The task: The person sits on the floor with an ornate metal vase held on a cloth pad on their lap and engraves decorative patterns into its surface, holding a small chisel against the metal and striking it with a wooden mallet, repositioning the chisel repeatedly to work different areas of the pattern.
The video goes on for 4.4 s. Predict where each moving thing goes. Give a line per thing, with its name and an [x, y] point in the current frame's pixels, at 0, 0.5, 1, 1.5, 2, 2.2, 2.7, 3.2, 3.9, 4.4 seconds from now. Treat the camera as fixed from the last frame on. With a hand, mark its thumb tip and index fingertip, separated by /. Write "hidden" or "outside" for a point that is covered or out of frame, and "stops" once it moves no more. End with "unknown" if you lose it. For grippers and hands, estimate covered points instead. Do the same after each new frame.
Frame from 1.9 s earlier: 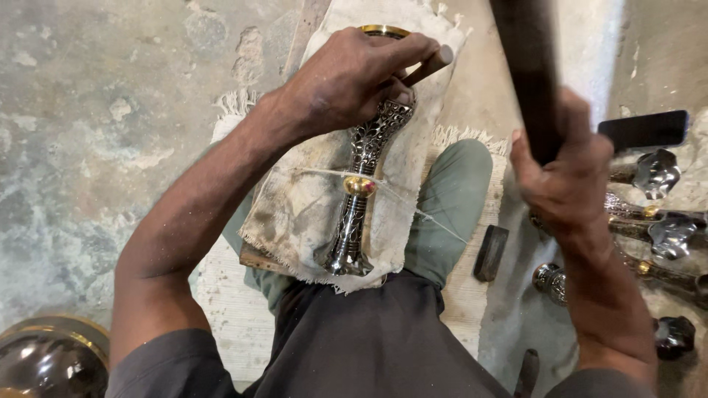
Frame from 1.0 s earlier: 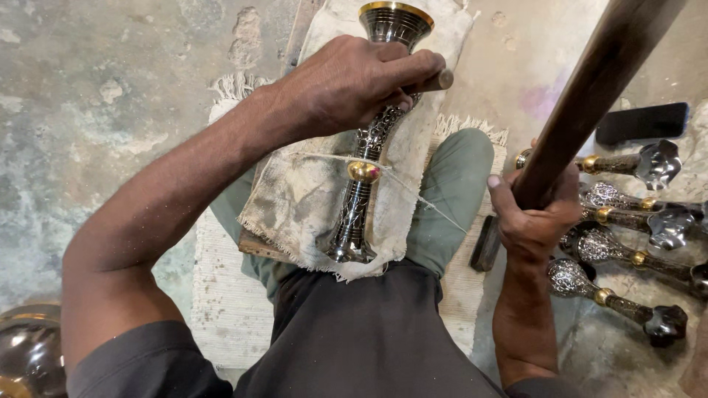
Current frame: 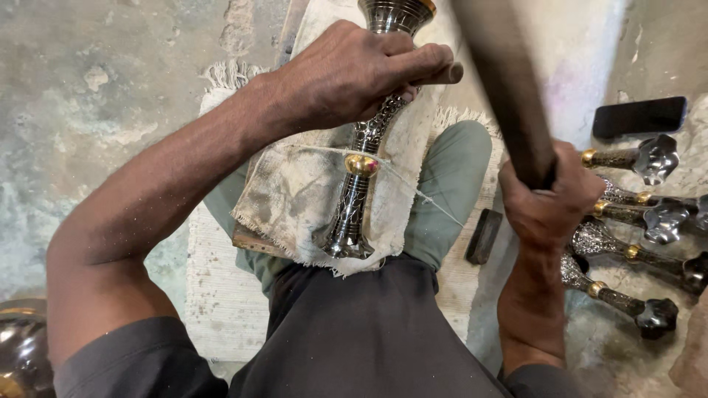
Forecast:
small metal chisel: [436, 75] [425, 77] [443, 68] [452, 73] [455, 74] [449, 75] [460, 73] [453, 22] [415, 23] [410, 60]
wooden mallet stick: [506, 88] [484, 90] [525, 111] [610, 183] [549, 117] [526, 114] [570, 108] [591, 136] [548, 130] [604, 93]
left hand: [412, 85]/[452, 56] [408, 75]/[453, 58] [421, 77]/[456, 51] [429, 71]/[466, 55] [429, 73]/[468, 54] [435, 64]/[463, 57] [437, 70]/[471, 55] [444, 48]/[481, 19] [416, 49]/[432, 16] [393, 81]/[410, 43]
right hand: [505, 157]/[525, 161] [515, 164]/[533, 168] [511, 164]/[529, 175] [544, 163]/[552, 166] [533, 149]/[550, 150] [531, 145]/[538, 152] [531, 154]/[542, 161] [514, 153]/[525, 148] [564, 144]/[591, 140] [545, 146]/[588, 113]

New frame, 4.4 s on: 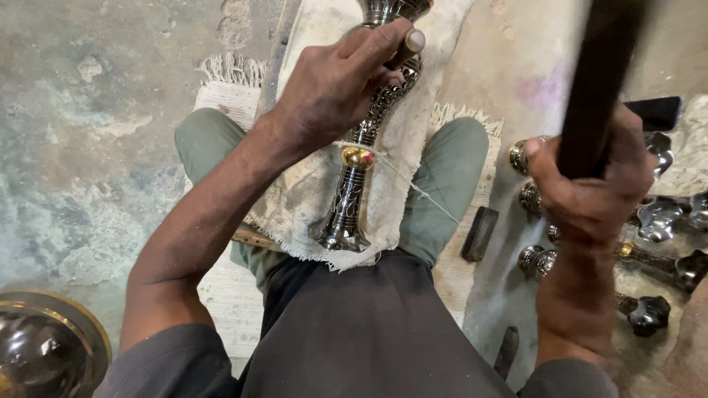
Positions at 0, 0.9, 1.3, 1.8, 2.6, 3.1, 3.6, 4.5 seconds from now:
small metal chisel: [405, 51] [406, 55] [407, 56] [394, 68] [384, 69] [370, 68] stops
wooden mallet stick: [597, 83] [575, 80] [535, 76] [464, 70] [451, 70] [433, 58] [433, 49] [408, 49]
left hand: [388, 73]/[404, 33] [383, 72]/[400, 37] [387, 72]/[406, 38] [392, 75]/[408, 43] [383, 83]/[388, 34] [381, 73]/[373, 47] [374, 71]/[374, 33] [344, 79]/[366, 34]
right hand: [540, 138]/[582, 103] [538, 127]/[561, 110] [529, 110]/[560, 103] [529, 114]/[551, 74] [541, 123]/[550, 94] [540, 113]/[558, 65] [544, 105]/[537, 49] [546, 108]/[544, 57]

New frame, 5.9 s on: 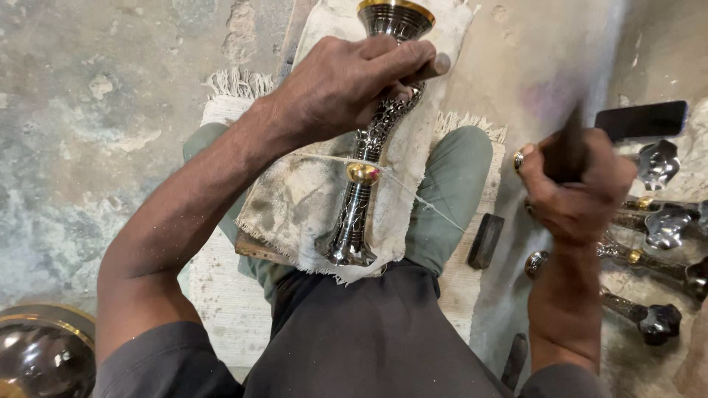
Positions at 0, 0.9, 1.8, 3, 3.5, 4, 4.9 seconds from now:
small metal chisel: [425, 72] [427, 71] [428, 81] [433, 62] [432, 58] [434, 61] [416, 54]
wooden mallet stick: [570, 116] [575, 90] [493, 83] [621, 139] [601, 78] [508, 76] [550, 64]
left hand: [408, 89]/[427, 53] [412, 89]/[434, 51] [406, 91]/[428, 67] [419, 82]/[439, 42] [426, 86]/[442, 43] [418, 85]/[436, 46] [406, 87]/[412, 39]
right hand: [520, 151]/[543, 141] [524, 140]/[540, 145] [529, 141]/[554, 141] [554, 132]/[600, 97] [540, 129]/[573, 103] [553, 123]/[564, 97] [548, 110]/[575, 76]

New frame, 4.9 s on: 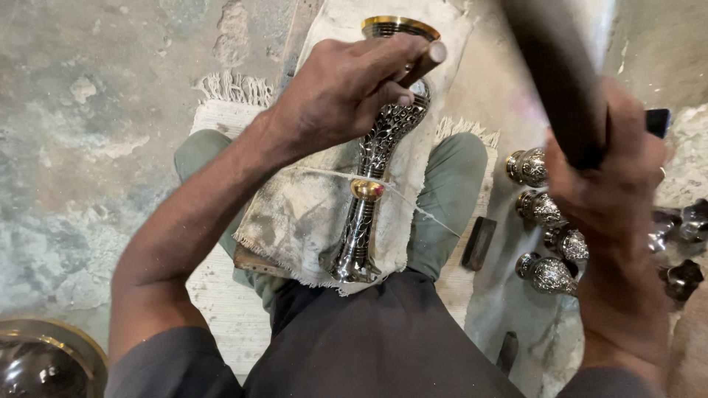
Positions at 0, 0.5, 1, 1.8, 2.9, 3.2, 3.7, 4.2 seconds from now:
small metal chisel: [420, 66] [392, 51] [386, 44] [395, 50] [399, 41] [407, 116] [414, 119] [413, 121]
wooden mallet stick: [556, 75] [594, 39] [494, 15] [581, 12] [502, 50] [597, 108] [491, 124] [620, 148]
left hand: [410, 99]/[417, 51] [390, 79]/[395, 31] [392, 74]/[390, 28] [391, 77]/[401, 21] [395, 70]/[403, 32] [398, 123]/[418, 102] [394, 120]/[427, 105] [395, 124]/[419, 107]
right hand: [553, 120]/[583, 88] [576, 99]/[591, 52] [561, 82]/[582, 50] [554, 58]/[594, 28] [535, 134]/[546, 112] [481, 186]/[505, 169] [492, 191]/[518, 172] [504, 182]/[511, 187]

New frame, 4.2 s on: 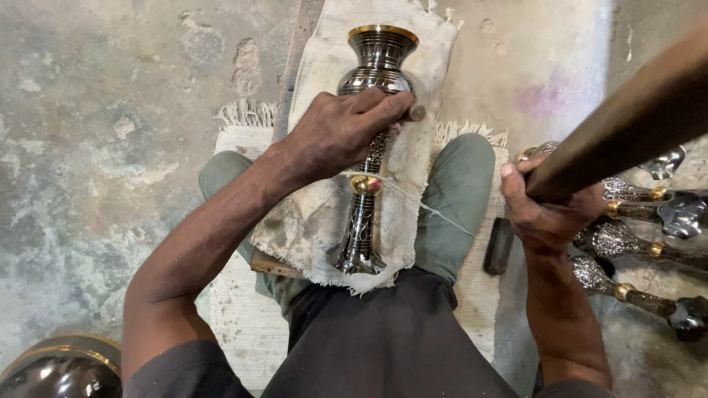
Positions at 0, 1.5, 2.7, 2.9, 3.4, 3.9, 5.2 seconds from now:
small metal chisel: [407, 116] [409, 123] [413, 124] [415, 125] [414, 125] [399, 130] [407, 134]
wooden mallet stick: [625, 119] [486, 126] [495, 118] [604, 169] [555, 139] [452, 130] [558, 146]
left hand: [391, 122]/[410, 101] [381, 119]/[413, 107] [397, 134]/[421, 104] [396, 131]/[422, 108] [398, 135]/[422, 112] [402, 138]/[424, 121] [388, 140]/[412, 119]
right hand: [509, 169]/[517, 174] [501, 172]/[518, 164] [482, 188]/[501, 190] [503, 186]/[513, 179] [496, 177]/[504, 180] [482, 182]/[497, 180] [498, 184]/[507, 193]

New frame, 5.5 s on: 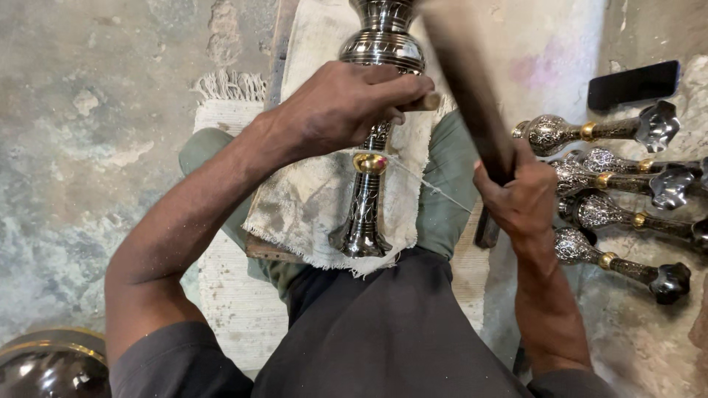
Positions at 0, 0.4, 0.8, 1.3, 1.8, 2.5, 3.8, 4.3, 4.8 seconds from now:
small metal chisel: [417, 104] [425, 106] [426, 105] [431, 104] [430, 108] [436, 111] [429, 98] stops
wooden mallet stick: [470, 91] [551, 98] [539, 127] [606, 135] [486, 113] [542, 124] [564, 103] [481, 102] [480, 103]
left hand: [399, 115]/[427, 88] [402, 112]/[436, 89] [404, 116]/[435, 88] [414, 107]/[439, 91] [412, 104]/[442, 90] [415, 108]/[449, 95] [408, 112]/[439, 81] [410, 103]/[444, 76] [406, 108]/[433, 83]
right hand: [481, 165]/[504, 159] [498, 169]/[510, 167] [506, 164]/[519, 169] [505, 165]/[520, 165] [495, 173]/[510, 169] [508, 174]/[525, 157] [496, 179]/[543, 142] [494, 182]/[513, 149] [494, 184]/[514, 147]

